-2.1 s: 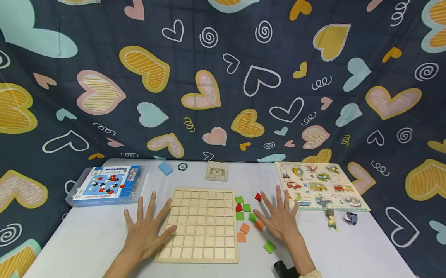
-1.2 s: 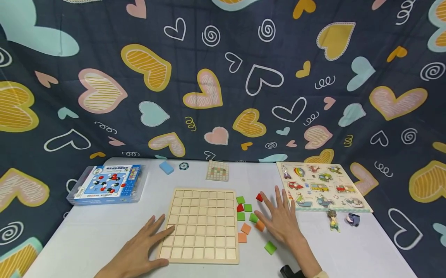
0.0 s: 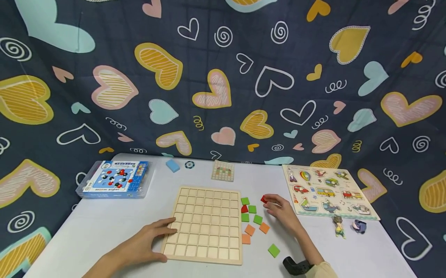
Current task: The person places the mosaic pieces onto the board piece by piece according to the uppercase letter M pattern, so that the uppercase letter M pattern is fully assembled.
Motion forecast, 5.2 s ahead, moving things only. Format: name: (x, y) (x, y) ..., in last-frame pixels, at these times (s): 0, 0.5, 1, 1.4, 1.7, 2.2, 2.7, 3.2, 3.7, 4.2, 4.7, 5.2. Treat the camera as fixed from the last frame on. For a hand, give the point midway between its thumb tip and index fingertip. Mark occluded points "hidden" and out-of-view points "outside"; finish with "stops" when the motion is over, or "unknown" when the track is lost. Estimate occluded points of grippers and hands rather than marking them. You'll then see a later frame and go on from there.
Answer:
red quarter-circle tile: (263, 199) (263, 199) (263, 199) (263, 199) (260, 195) (259, 192) (252, 194) (236, 199) (214, 203) (197, 206) (190, 209) (190, 208)
right hand: (263, 200) (268, 199) (263, 190) (260, 192) (260, 192) (261, 190) (253, 194) (237, 197) (215, 202) (198, 205) (190, 208) (190, 207)

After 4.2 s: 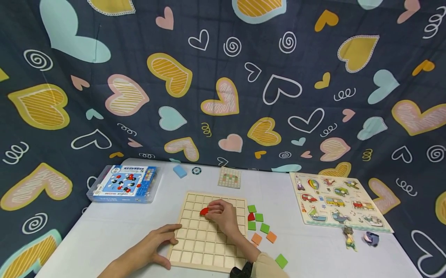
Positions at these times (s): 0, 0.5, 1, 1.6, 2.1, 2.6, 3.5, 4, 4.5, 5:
red quarter-circle tile: (204, 212) (197, 214) stops
green square tile: (259, 217) (259, 217) (259, 217) (259, 217) (259, 217) (259, 217) (260, 214) (257, 212) (243, 213) (224, 214)
right hand: (204, 211) (197, 214) (196, 212) (194, 211) (227, 209) (260, 214) (260, 213) (258, 212) (245, 213) (225, 213)

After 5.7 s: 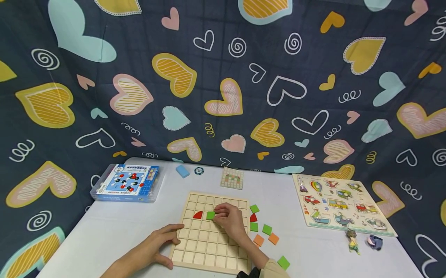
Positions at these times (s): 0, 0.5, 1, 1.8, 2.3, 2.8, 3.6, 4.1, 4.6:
orange square tile: (274, 239) (274, 239) (274, 239) (274, 239) (276, 236) (276, 232) (264, 222) (238, 218) (219, 217)
right hand: (211, 215) (207, 215) (227, 213) (275, 229) (274, 235) (278, 230) (266, 219) (240, 216) (220, 215)

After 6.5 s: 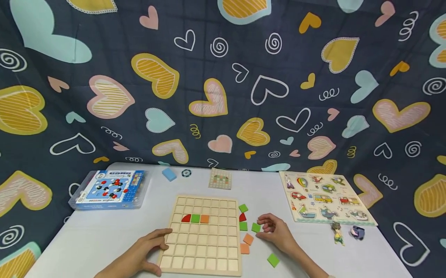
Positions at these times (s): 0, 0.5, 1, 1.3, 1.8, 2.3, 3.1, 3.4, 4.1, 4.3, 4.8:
green square tile: (256, 228) (258, 225) (257, 223) (255, 222) (249, 219) (238, 217) (220, 220) (218, 220) (214, 220) stops
right hand: (255, 227) (257, 223) (258, 221) (257, 219) (250, 217) (240, 215) (221, 217) (218, 218) (225, 214) (241, 212) (239, 216)

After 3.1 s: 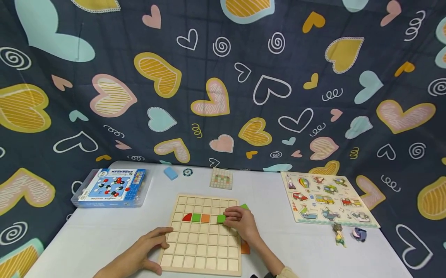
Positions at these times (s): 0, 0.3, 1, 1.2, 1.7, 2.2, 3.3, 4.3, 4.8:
red quarter-circle tile: (243, 217) (243, 217) (243, 217) (243, 217) (243, 217) (242, 219) (271, 228) (257, 217) (237, 217)
right hand: (222, 217) (219, 217) (226, 214) (242, 211) (240, 215) (238, 215) (269, 228) (255, 218) (236, 217)

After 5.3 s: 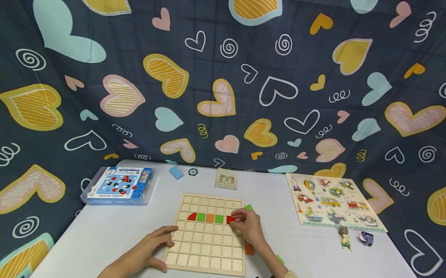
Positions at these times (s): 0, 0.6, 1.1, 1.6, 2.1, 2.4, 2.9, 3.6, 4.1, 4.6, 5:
green square tile: (249, 208) (249, 208) (249, 208) (249, 208) (249, 208) (249, 209) (250, 211) (237, 220) (218, 222) (203, 224) (196, 225)
right hand: (228, 220) (227, 219) (253, 216) (258, 213) (249, 207) (250, 207) (252, 212) (239, 220) (219, 222) (204, 224) (196, 226)

